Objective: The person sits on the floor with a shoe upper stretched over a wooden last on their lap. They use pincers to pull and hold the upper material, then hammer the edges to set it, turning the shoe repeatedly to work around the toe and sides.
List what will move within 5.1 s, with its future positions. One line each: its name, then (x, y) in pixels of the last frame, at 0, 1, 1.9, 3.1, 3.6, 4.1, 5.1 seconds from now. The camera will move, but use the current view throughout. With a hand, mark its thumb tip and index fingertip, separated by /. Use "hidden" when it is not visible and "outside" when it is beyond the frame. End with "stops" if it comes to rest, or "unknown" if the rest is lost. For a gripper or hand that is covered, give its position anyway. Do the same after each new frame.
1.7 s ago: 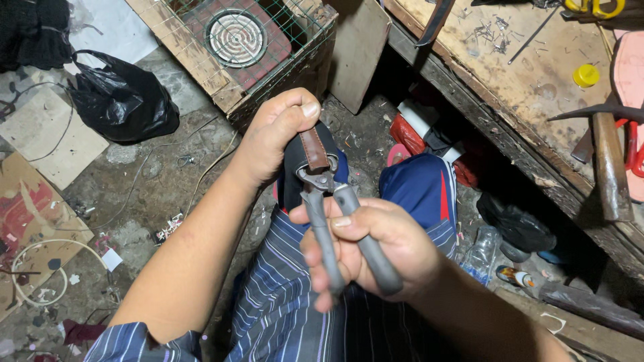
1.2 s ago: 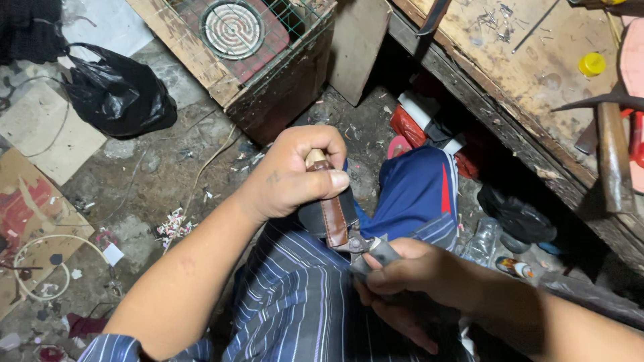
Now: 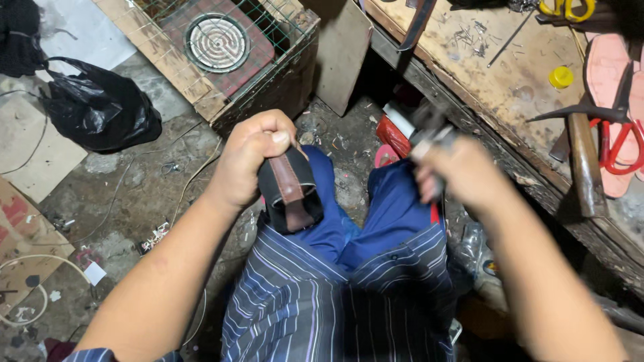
black shoe upper on wooden last: (289, 189) (316, 267) (300, 210) (339, 203) (214, 159) (166, 114) (202, 56)
grey-handled pincers: (431, 146) (499, 96) stops
left hand: (280, 141)/(288, 147) (340, 272)/(311, 243) (260, 156)/(310, 150) (350, 243)/(335, 199) (243, 177)/(217, 156) (195, 114)/(149, 100) (227, 75)/(189, 70)
right hand: (413, 148)/(418, 172) (319, 262)/(305, 216) (298, 194)/(297, 127) (341, 129)/(346, 140) (396, 169)/(410, 156) (422, 182)/(430, 173) (442, 189)/(452, 182)

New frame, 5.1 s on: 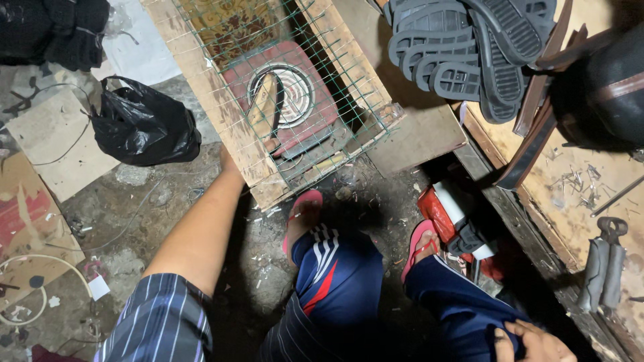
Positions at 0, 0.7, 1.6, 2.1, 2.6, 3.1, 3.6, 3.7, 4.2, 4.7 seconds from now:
black shoe upper on wooden last: (265, 113) (265, 111) (197, 233) (255, 289) (319, 329) outside outside outside outside outside
grey-handled pincers: (605, 264) (605, 264) (605, 264) outside outside outside outside outside outside outside
left hand: (287, 139)/(247, 120) (275, 126)/(245, 118) (190, 225)/(215, 227) (221, 228)/(270, 256) (300, 275)/(306, 259) (360, 352)/(346, 321) (366, 360)/(349, 333) (362, 358)/(348, 329) outside/(337, 338) outside/(338, 334)
right hand: (494, 318)/(508, 314) (495, 327)/(508, 322) (511, 319)/(536, 313) outside/(643, 251) outside/(463, 329) outside outside outside outside outside

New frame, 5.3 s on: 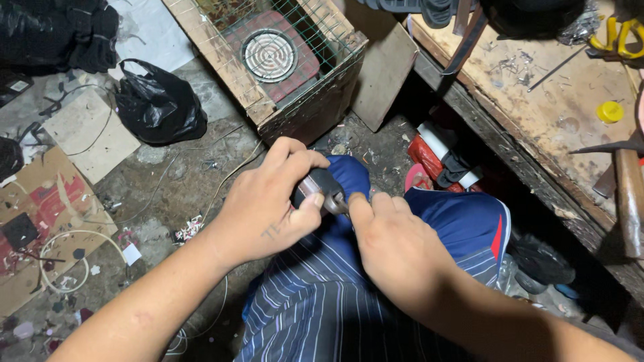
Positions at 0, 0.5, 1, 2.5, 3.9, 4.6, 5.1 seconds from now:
black shoe upper on wooden last: (317, 189) (313, 187) (311, 192) (388, 198) (398, 197) (399, 198) (389, 211)
grey-handled pincers: (347, 211) (337, 210) (340, 215) (358, 233) (363, 232) (403, 285) (416, 285)
left hand: (314, 203)/(321, 165) (310, 195)/(312, 162) (304, 202)/(308, 173) (335, 223)/(347, 196) (345, 217)/(348, 190) (350, 215)/(355, 183) (349, 205)/(349, 193)
right hand: (369, 232)/(360, 209) (347, 225)/(349, 205) (331, 233)/(341, 220) (359, 252)/(365, 236) (365, 245)/(372, 232) (398, 298)/(405, 269) (602, 193)/outside

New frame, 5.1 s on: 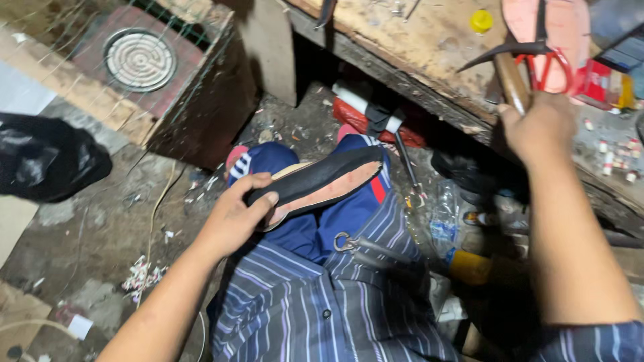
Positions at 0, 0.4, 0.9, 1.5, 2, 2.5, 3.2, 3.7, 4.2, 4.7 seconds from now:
black shoe upper on wooden last: (317, 185) (311, 180) (309, 175) (321, 176) (319, 176) (326, 181) (270, 213) (333, 206) (348, 204) (348, 198)
grey-handled pincers: (372, 251) (372, 251) (372, 251) (372, 251) (372, 251) (372, 251) (372, 251) (420, 229) (392, 197) (382, 185)
wooden-handled hammer: (513, 85) (450, 125) (348, 185) (341, 177) (372, 193) (312, 178) (481, 89) stops
left hand: (274, 194)/(272, 182) (265, 185)/(264, 181) (276, 210)/(266, 157) (290, 208)/(276, 161) (290, 207)/(277, 161) (293, 210)/(285, 163) (245, 184)/(246, 141) (350, 180)/(344, 144) (366, 188)/(371, 152) (366, 180)/(369, 149)
right hand: (496, 100)/(529, 88) (434, 148)/(435, 138) (343, 218)/(347, 190) (355, 215)/(352, 195) (318, 220)/(318, 210) (339, 205)/(350, 188) (382, 218)/(388, 195) (414, 246)/(404, 226) (393, 206)/(390, 181) (389, 198)/(392, 190)

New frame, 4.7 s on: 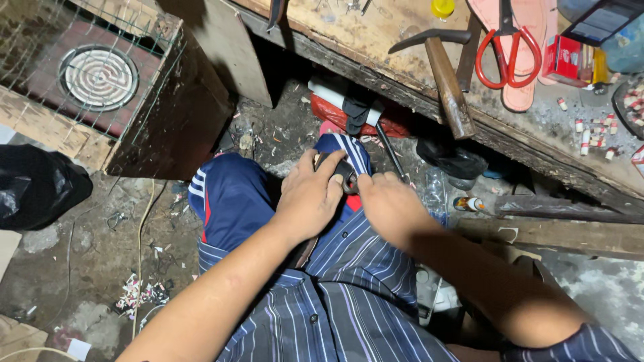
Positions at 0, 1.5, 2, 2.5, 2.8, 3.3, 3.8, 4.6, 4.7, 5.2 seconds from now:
black shoe upper on wooden last: (322, 203) (321, 220) (294, 239) (276, 237) (276, 240) (269, 242) (269, 239) (266, 233) (266, 233) (277, 215)
grey-handled pincers: (356, 186) (348, 230) (327, 247) (321, 249) (320, 247) (312, 206) (312, 197) (306, 191) (305, 192) (317, 204)
left hand: (338, 182)/(340, 151) (329, 229)/(332, 201) (309, 245)/(300, 213) (293, 240)/(279, 210) (294, 244)/(282, 216) (278, 209)/(274, 183) (276, 201)/(272, 178) (268, 192)/(264, 171) (269, 192)/(265, 170) (291, 207)/(281, 187)
right hand: (367, 197)/(369, 189) (351, 245)/(362, 234) (340, 264)/(345, 245) (325, 272)/(322, 255) (323, 266)/(337, 254) (291, 217)/(302, 200) (295, 197)/(295, 188) (288, 195)/(295, 180) (287, 193)/(295, 177) (301, 195)/(311, 184)

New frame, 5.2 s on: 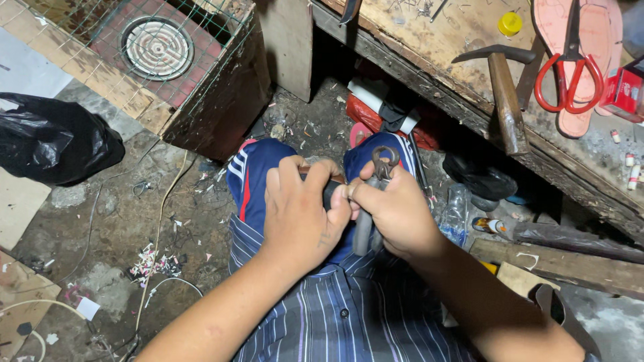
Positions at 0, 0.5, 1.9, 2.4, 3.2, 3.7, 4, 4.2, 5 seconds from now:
black shoe upper on wooden last: (328, 201) (321, 213) (300, 224) (295, 222) (307, 233) (309, 227) (331, 209) (369, 212) (333, 181)
grey-handled pincers: (373, 196) (378, 192) (349, 238) (340, 234) (343, 233) (340, 241) (398, 262) stops
wooden-handled hammer: (505, 94) (505, 94) (505, 94) (505, 94) (505, 94) (505, 94) (505, 94) (505, 93) (537, 200)
left hand: (343, 196)/(336, 175) (337, 191)/(335, 171) (303, 193)/(306, 173) (300, 190)/(300, 170) (313, 214)/(318, 188) (311, 195)/(312, 172) (345, 206)/(336, 172) (380, 226)/(372, 179) (340, 205)/(342, 163)
right hand: (349, 187)/(361, 177) (350, 195)/(361, 176) (345, 229)/(323, 232) (335, 227)/(313, 229) (344, 245)/(357, 236) (346, 257)/(336, 229) (411, 242)/(411, 211) (476, 145)/(505, 115) (488, 229)/(482, 218)

